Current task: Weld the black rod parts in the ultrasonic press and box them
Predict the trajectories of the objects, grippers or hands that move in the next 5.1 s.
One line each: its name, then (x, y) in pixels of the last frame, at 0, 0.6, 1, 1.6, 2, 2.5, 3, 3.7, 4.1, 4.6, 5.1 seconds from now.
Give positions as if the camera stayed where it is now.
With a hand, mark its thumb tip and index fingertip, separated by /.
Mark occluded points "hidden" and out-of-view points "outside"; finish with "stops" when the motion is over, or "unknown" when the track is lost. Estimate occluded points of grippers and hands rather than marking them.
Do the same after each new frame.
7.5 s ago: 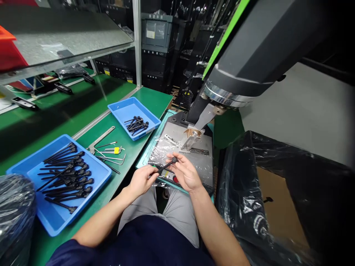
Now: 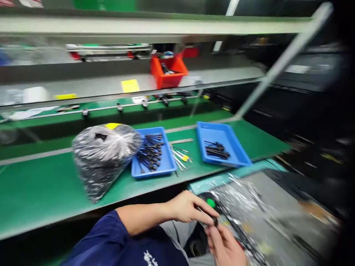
black plastic rod with round head: (207, 217) (238, 239) (243, 236) (254, 243) (259, 247) outside (303, 218) (311, 214) (312, 216) (307, 215) (311, 215)
left hand: (216, 226)/(218, 215) (258, 239)/(264, 238) (267, 239)/(274, 240) (285, 253)/(290, 257) (290, 262)/outside outside (342, 226)/(337, 218) outside/(347, 220) outside/(341, 218) (351, 221)/(345, 219) (289, 188)/(292, 185)

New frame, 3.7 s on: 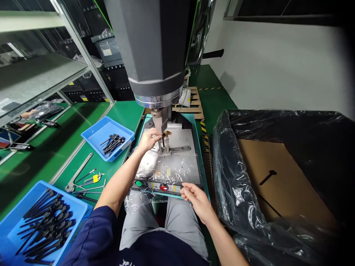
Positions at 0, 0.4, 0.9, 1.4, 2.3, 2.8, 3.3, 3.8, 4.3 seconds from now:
clear plastic film sheet: (155, 180) (155, 180) (155, 180) (155, 180) (152, 178) (156, 169) (167, 154) (167, 152) hidden
left hand: (163, 136)/(162, 137) (161, 135)/(161, 138) (162, 136)/(162, 137) (143, 142)/(144, 138) (138, 153)/(135, 155) (142, 137)/(138, 138) (157, 123)/(154, 126) (158, 130)/(156, 129) unknown
right hand: (184, 188)/(182, 185) (190, 188)/(187, 185) (188, 192)/(185, 189) (200, 184)/(201, 181) (176, 162)/(175, 161) (189, 162)/(195, 161) (195, 146)/(198, 147) (191, 149)/(193, 145) (204, 156)/(205, 149)

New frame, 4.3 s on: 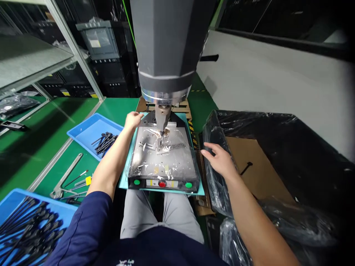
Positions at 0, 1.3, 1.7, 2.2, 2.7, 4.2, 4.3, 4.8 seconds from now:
black plastic rod with round head: (162, 138) (162, 138) (162, 138) (162, 138) (162, 138) (161, 137) (161, 136) (162, 164)
clear plastic film sheet: hidden (161, 154) (161, 154) (161, 154) (160, 153) (160, 216) stops
right hand: (202, 151)/(202, 145) (196, 191)/(203, 184) (202, 192)/(209, 186) (201, 176)/(208, 169) (178, 141)/(180, 133) (163, 135)/(162, 130) (161, 135)/(161, 130) (164, 156)/(163, 152)

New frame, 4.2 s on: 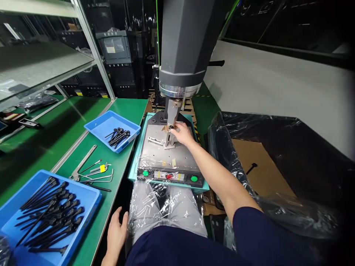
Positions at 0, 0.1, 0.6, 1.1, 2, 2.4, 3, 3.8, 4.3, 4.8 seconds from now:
black plastic rod with round head: (169, 133) (169, 133) (171, 155) (164, 179) (162, 179) (160, 179) (162, 179) (176, 153) (170, 136) (169, 134)
left hand: (126, 213)/(122, 208) (127, 210)/(123, 204) (140, 178)/(140, 174) (158, 169)/(158, 166) (153, 168)/(154, 167) (153, 169)/(153, 168) (155, 169)/(156, 167) (176, 143)/(174, 140) (172, 132)/(170, 129) (171, 128)/(170, 127)
right hand: (172, 130)/(172, 126) (171, 130)/(170, 126) (175, 144)/(173, 143) (159, 169)/(157, 162) (153, 171)/(157, 163) (152, 172)/(156, 163) (154, 170)/(158, 164) (177, 143)/(177, 141) (185, 142)/(183, 140) (193, 152)/(190, 151)

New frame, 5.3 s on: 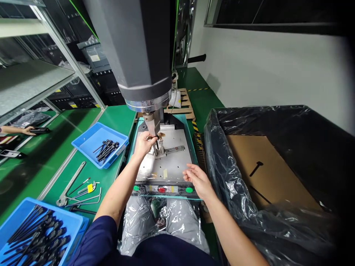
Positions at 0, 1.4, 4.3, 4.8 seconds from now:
clear plastic film sheet: (163, 218) (162, 213) (139, 164) (139, 164)
left hand: (156, 138)/(155, 139) (135, 171)/(132, 173) (136, 190)/(130, 184) (136, 191)/(130, 183)
right hand: (187, 170)/(187, 166) (194, 184)/(197, 180) (190, 192)/(198, 182) (191, 192)/(199, 182)

